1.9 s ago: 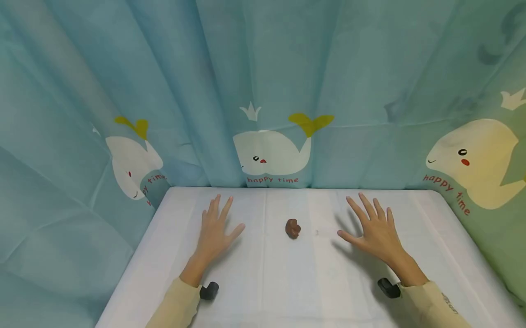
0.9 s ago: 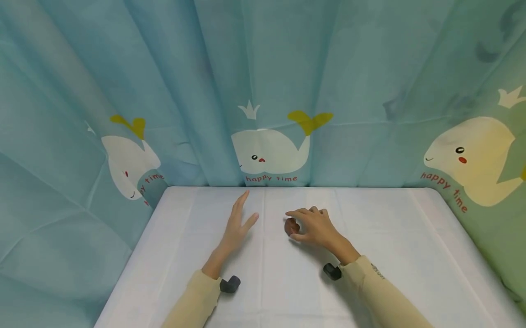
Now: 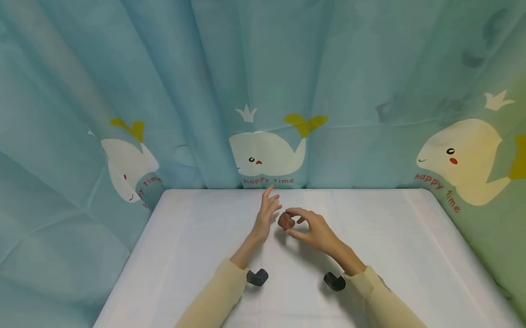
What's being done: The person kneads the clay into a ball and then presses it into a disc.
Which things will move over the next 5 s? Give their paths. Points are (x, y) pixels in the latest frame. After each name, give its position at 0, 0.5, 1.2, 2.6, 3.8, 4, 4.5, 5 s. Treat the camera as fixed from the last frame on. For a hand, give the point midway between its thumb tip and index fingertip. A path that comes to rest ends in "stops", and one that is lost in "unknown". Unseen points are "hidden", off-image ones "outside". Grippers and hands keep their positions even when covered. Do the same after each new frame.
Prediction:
brown clay lump: (286, 221) (286, 223) (302, 228) (309, 229) (312, 225) (311, 228) stops
left hand: (275, 193) (284, 189) (294, 189) (298, 192) (305, 185) (305, 191) (298, 181) (304, 185)
right hand: (286, 223) (288, 217) (308, 195) (320, 190) (319, 188) (322, 186) (310, 191) (316, 190)

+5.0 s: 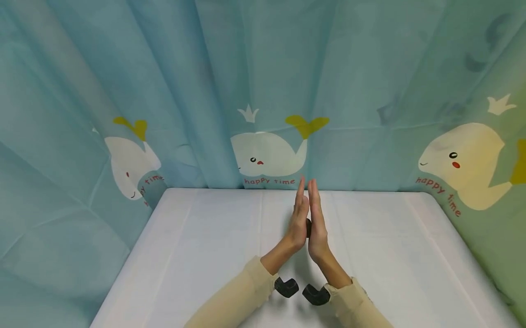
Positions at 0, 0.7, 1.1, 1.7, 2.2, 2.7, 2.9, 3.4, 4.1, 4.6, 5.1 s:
right hand: (316, 191) (315, 193) (322, 183) (318, 182) (319, 191) (316, 190) (317, 184) (315, 190) (322, 188) stops

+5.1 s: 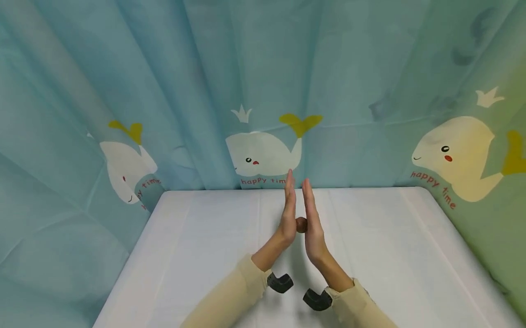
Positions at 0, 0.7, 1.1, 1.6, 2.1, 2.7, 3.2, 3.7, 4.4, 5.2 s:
brown clay lump: (301, 224) (311, 225) (303, 220) (304, 222) (310, 223) (306, 223) (301, 223) (307, 224) (304, 226) (308, 230)
left hand: (294, 182) (301, 188) (294, 179) (298, 174) (299, 186) (294, 189) (294, 184) (297, 184) (295, 186) (300, 195)
right hand: (314, 188) (323, 182) (313, 184) (315, 190) (321, 183) (313, 180) (315, 191) (316, 192) (314, 195) (319, 190)

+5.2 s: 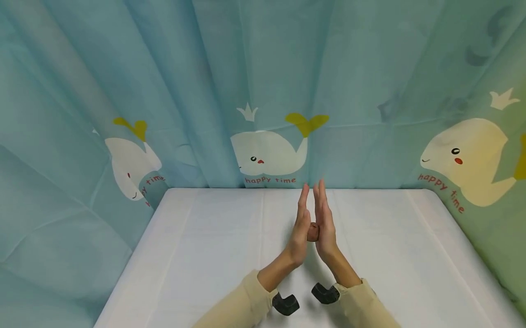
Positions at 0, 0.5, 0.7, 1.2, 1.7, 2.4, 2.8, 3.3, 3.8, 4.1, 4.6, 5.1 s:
right hand: (325, 191) (322, 196) (325, 193) (321, 199) (322, 197) (327, 193) (320, 202) (323, 202) (322, 190) (321, 194) (322, 196) (315, 202)

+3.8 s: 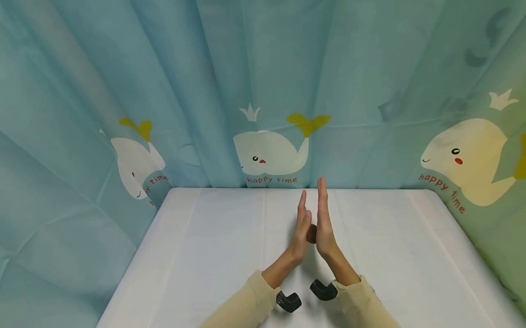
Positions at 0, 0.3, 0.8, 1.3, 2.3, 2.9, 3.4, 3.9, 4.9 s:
brown clay lump: (311, 233) (312, 232) (311, 235) (305, 233) (308, 232) (310, 233) (300, 234) (310, 232) (306, 233)
left hand: (306, 200) (305, 194) (306, 198) (301, 190) (300, 193) (306, 193) (295, 186) (301, 190) (303, 189)
right hand: (323, 189) (322, 193) (322, 195) (316, 201) (323, 190) (326, 191) (315, 201) (318, 194) (321, 198)

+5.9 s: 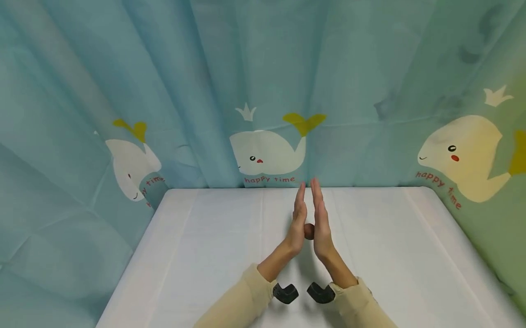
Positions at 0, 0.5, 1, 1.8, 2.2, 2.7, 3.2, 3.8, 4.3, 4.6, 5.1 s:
right hand: (319, 190) (321, 195) (328, 184) (323, 187) (314, 199) (324, 188) (312, 199) (314, 201) (319, 191) (312, 204) (317, 194)

